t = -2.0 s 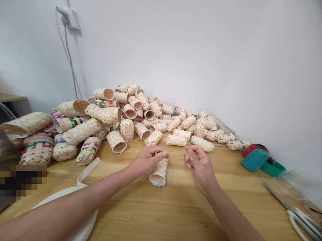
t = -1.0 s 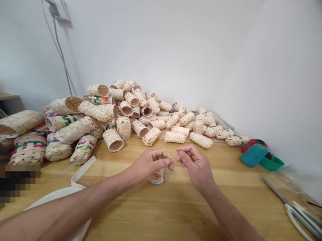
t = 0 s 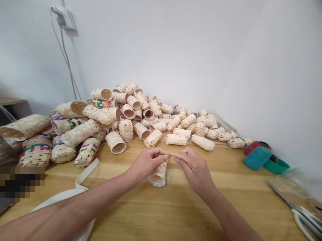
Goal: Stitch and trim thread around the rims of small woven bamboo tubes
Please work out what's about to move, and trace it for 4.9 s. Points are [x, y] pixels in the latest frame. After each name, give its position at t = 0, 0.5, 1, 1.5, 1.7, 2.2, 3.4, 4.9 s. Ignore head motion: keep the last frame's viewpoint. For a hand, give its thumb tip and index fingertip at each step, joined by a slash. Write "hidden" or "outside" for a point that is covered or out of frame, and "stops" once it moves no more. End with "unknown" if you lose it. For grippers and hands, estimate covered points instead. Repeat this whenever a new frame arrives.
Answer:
right hand: [176, 158]/[169, 154] [176, 159]/[168, 154] [175, 159]/[168, 155] [175, 159]/[169, 155] [175, 159]/[168, 155] [173, 159]/[169, 156] [171, 159]/[171, 162] [179, 152]/[179, 156]

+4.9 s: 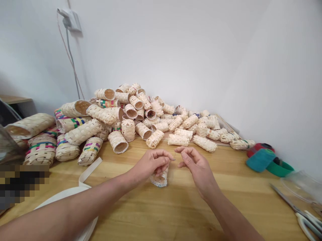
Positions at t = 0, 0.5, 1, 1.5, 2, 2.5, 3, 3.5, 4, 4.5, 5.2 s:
left hand: [172, 158]/[174, 161] [177, 162]/[178, 165] [175, 158]/[171, 162] [172, 153]/[169, 159] [172, 154]/[169, 159] [172, 154]/[170, 158] [174, 158]/[170, 162] [175, 159]/[173, 162] [173, 157]/[174, 156] [172, 156]/[172, 160] [169, 152]/[169, 155]
right hand: [181, 152]/[181, 157] [181, 154]/[182, 159] [182, 154]/[181, 158] [178, 160]/[171, 154] [177, 160]/[171, 154] [178, 160]/[171, 155] [176, 160]/[173, 162] [178, 156]/[176, 159] [176, 158]/[174, 161] [175, 159]/[173, 161] [178, 162]/[179, 167]

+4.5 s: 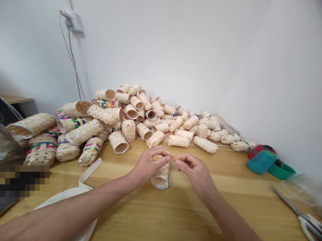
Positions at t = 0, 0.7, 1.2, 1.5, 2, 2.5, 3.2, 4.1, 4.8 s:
small woven bamboo tube with white rim: [161, 175] [161, 175] [161, 175] [161, 175] [161, 175] [161, 175] [161, 175] [163, 174] [160, 158]
thin thread with needle: [173, 159] [171, 160] [171, 158] [174, 160] [189, 151] [175, 180] [176, 172] [189, 161] hidden
left hand: [173, 158]/[173, 161] [170, 153]/[170, 157] [174, 157]/[172, 161] [174, 158]/[172, 162] [169, 151]/[167, 155] [172, 156]/[170, 159] [174, 158]/[172, 163] [155, 174]/[171, 168] [163, 164]/[160, 150]
right hand: [175, 161]/[174, 162] [179, 163]/[179, 169] [182, 154]/[181, 159] [180, 155]/[180, 161] [217, 139]/[218, 140] [177, 159]/[176, 147] [178, 158]/[175, 160] [204, 144]/[197, 140] unknown

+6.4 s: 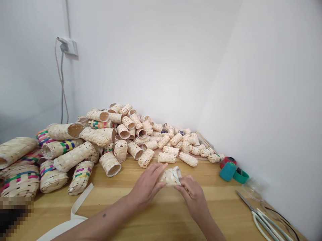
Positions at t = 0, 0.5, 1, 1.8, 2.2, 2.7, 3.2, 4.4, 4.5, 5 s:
small woven bamboo tube with white rim: [170, 177] [165, 183] [165, 183] [166, 194] [165, 186] [167, 189] [162, 183] [161, 182] [162, 184] [160, 189]
left hand: [164, 183]/[168, 165] [163, 179]/[164, 180] [161, 172]/[161, 176] [168, 189]/[169, 191] [167, 187]/[169, 190] [168, 189]/[172, 193] [163, 180]/[165, 184] [164, 183]/[165, 184] [165, 183]/[166, 185] [165, 174]/[165, 182]
right hand: [176, 184]/[176, 191] [176, 189]/[172, 192] [175, 186]/[176, 192] [172, 187]/[169, 185] [172, 190]/[169, 182] [189, 177]/[180, 185] [179, 173]/[179, 188] [192, 168]/[186, 162] [178, 175]/[174, 167] [167, 186]/[164, 180]

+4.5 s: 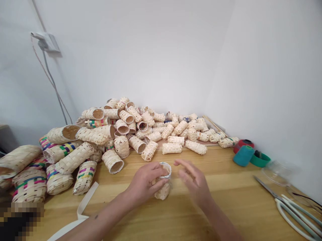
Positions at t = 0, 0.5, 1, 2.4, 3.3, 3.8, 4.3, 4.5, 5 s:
small woven bamboo tube with white rim: [163, 181] [160, 189] [170, 172] [174, 168] [162, 177] stops
thin thread with needle: hidden hidden hidden hidden [177, 183] [177, 179] [179, 174] [183, 180] [182, 183]
left hand: [167, 178]/[169, 180] [165, 170]/[167, 178] [170, 178]/[166, 181] [168, 175]/[168, 183] [158, 164]/[158, 174] [158, 165]/[159, 174] [161, 171]/[165, 169] [165, 177]/[166, 169] [163, 175]/[166, 167]
right hand: [181, 170]/[176, 160] [169, 182]/[166, 176] [170, 178]/[169, 177] [175, 173]/[170, 165] [178, 174]/[174, 170] [181, 167]/[178, 161] [180, 170]/[180, 177] [187, 169]/[186, 175] [190, 169]/[187, 173]

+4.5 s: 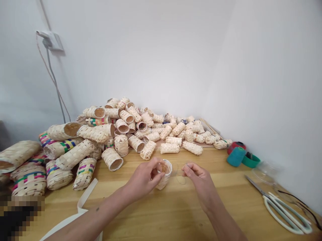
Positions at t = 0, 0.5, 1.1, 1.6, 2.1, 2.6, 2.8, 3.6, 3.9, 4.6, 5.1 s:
small woven bamboo tube with white rim: [163, 174] [162, 174] [163, 182] [159, 186] [174, 195] [173, 195] [169, 190] [157, 196] [153, 206] [158, 201] [168, 184]
thin thread with needle: [180, 175] [180, 177] [170, 174] [167, 168] [168, 170] [170, 169] [168, 166] [150, 166] [148, 166] [162, 172] [172, 170]
left hand: [163, 173]/[164, 166] [162, 171]/[165, 164] [169, 175]/[172, 169] [165, 166]/[164, 168] [162, 164]/[159, 169] [156, 158]/[151, 175] [155, 159]/[150, 171] [139, 146]/[152, 150] [137, 144]/[152, 140] [147, 154]/[151, 134] [164, 179]/[153, 138]
right hand: [184, 165]/[183, 172] [187, 165]/[184, 169] [168, 160]/[168, 167] [170, 159]/[170, 163] [183, 153]/[179, 147] [191, 153]/[187, 146] [185, 154]/[181, 151] [157, 180]/[153, 170] [158, 188]/[152, 181] [174, 171]/[167, 177] [182, 165]/[177, 168]

